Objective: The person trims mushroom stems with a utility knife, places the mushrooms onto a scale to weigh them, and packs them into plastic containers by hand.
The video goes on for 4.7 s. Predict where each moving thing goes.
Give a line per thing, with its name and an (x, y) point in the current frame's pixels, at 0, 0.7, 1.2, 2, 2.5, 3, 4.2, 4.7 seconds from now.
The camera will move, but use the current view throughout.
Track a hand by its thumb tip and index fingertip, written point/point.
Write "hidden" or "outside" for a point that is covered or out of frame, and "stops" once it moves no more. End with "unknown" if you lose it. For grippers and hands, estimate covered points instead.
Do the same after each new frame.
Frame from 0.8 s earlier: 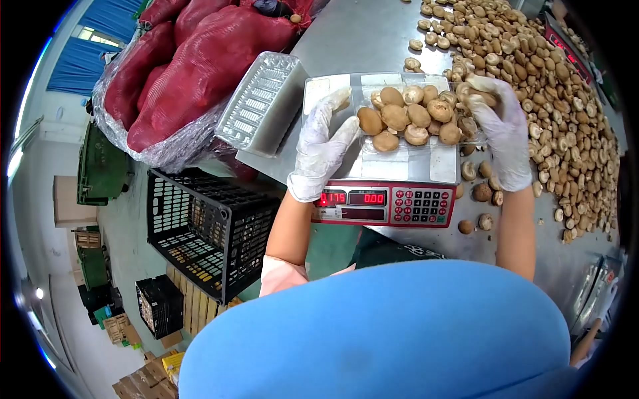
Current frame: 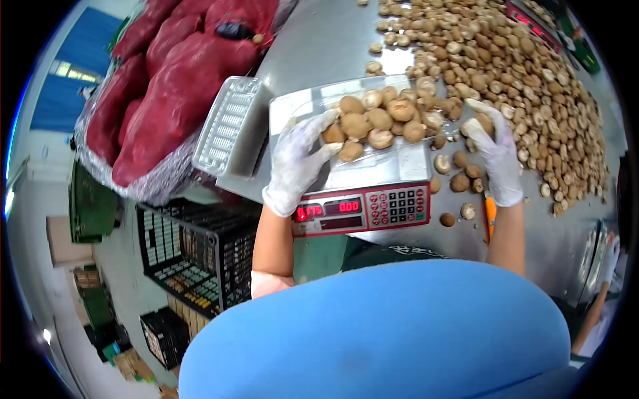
clear plastic tray filled with mushrooms: (389, 120) (381, 118) (375, 120) (504, 219) (533, 259) (546, 274) (547, 265) (547, 265)
left hand: (336, 149)/(335, 112) (318, 150)/(290, 108) (319, 141)/(307, 117) (473, 223)/(484, 180) (520, 250)/(532, 223) (545, 278)/(559, 279) (492, 286)/(509, 274) (253, 109)/(247, 97)
right hand: (470, 124)/(469, 107) (458, 113)/(458, 112) (443, 105)/(437, 110) (539, 246)/(531, 249) (545, 292)/(545, 295) (563, 291)/(565, 291) (494, 307)/(494, 303) (496, 245)/(492, 254)

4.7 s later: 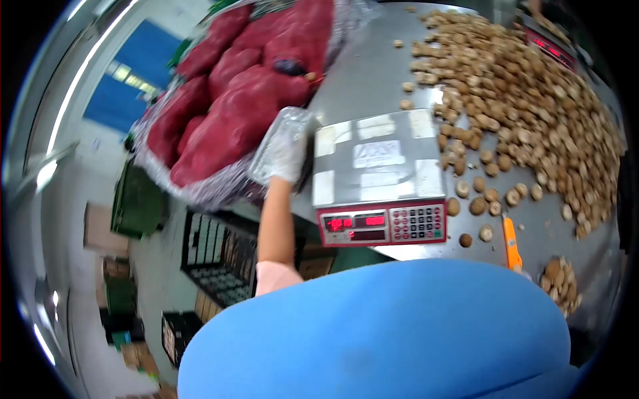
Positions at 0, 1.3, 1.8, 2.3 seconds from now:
empty clear plastic tray: (280, 145) (279, 122) (401, 146) (404, 151)
orange utility knife: (511, 243) (511, 243) (517, 249) (550, 263)
left hand: (302, 134)/(298, 124) (299, 140)/(295, 132) (381, 185)/(384, 164) (462, 249)/(478, 239)
right hand: (515, 269)/(512, 278) (552, 265)/(550, 264) (512, 264)/(524, 246) (517, 211)/(516, 190)

